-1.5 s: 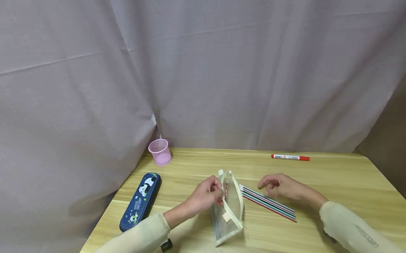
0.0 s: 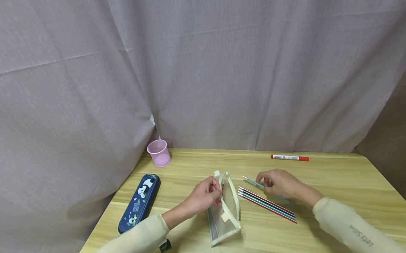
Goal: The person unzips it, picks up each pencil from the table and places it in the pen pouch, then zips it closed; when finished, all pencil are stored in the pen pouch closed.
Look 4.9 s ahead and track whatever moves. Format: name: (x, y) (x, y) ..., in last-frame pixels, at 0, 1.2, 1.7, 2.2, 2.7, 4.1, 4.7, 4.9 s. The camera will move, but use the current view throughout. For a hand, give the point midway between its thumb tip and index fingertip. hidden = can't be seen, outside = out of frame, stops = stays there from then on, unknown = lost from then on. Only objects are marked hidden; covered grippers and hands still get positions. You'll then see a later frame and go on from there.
teal striped pencil: (269, 190) (240, 188) (232, 196) (229, 199) hidden hidden hidden hidden
right hand: (267, 185) (246, 176) (237, 186) (234, 190) (251, 180) (268, 194) stops

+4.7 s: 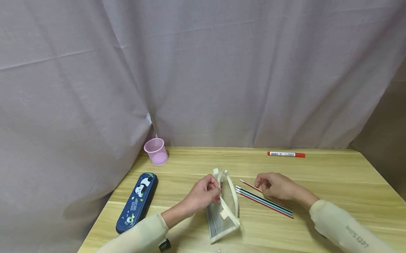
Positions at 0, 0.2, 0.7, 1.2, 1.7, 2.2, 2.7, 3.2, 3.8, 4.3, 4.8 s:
red striped pencil: (266, 193) (266, 194) (268, 190) (256, 178) (239, 182) (230, 195) (228, 197) hidden hidden hidden hidden
right hand: (267, 190) (266, 190) (268, 187) (259, 176) (246, 174) (237, 190) (234, 193) (243, 180) (263, 179) (263, 189) (262, 193)

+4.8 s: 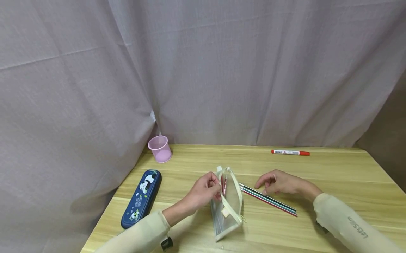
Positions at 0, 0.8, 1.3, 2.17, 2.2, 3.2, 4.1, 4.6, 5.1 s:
black striped pencil: (268, 197) (268, 196) (271, 192) (270, 180) (270, 180) (239, 183) (230, 193) stops
right hand: (265, 191) (266, 191) (267, 187) (267, 175) (267, 174) (246, 175) (236, 185) (237, 187) (235, 184)

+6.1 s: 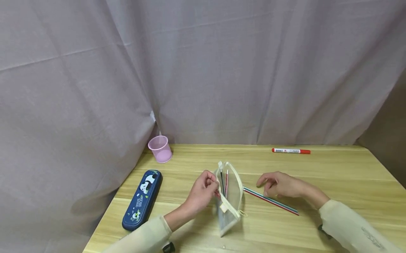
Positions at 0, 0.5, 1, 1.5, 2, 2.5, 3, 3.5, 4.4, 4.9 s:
teal striped pencil: (270, 199) (270, 199) (270, 194) (267, 179) (247, 177) (238, 183) (233, 192) (231, 196) hidden hidden
left hand: (224, 183) (226, 183) (226, 183) (226, 183) (227, 185) (229, 184) stops
right hand: (267, 189) (267, 193) (267, 190) (266, 174) (254, 164) (243, 175) (238, 183) (236, 186) (258, 177) (266, 192)

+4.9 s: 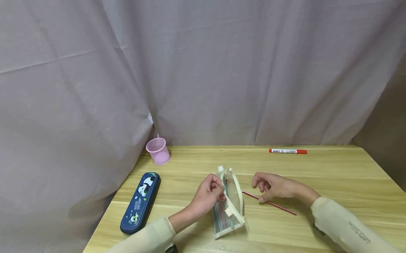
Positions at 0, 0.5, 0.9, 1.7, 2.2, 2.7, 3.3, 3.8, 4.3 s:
red striped pencil: (269, 202) (271, 203) (276, 198) (264, 196) (252, 176) (243, 189) (235, 198) (229, 198) hidden
right hand: (263, 192) (264, 197) (264, 195) (261, 186) (255, 165) (245, 179) (238, 189) (236, 190) (243, 185)

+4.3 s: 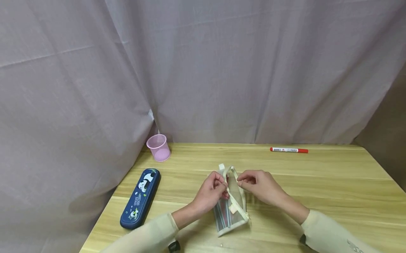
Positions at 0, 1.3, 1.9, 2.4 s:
left hand: (232, 183) (239, 192) (245, 229) (240, 230)
right hand: (244, 182) (250, 209) (246, 223) (244, 233)

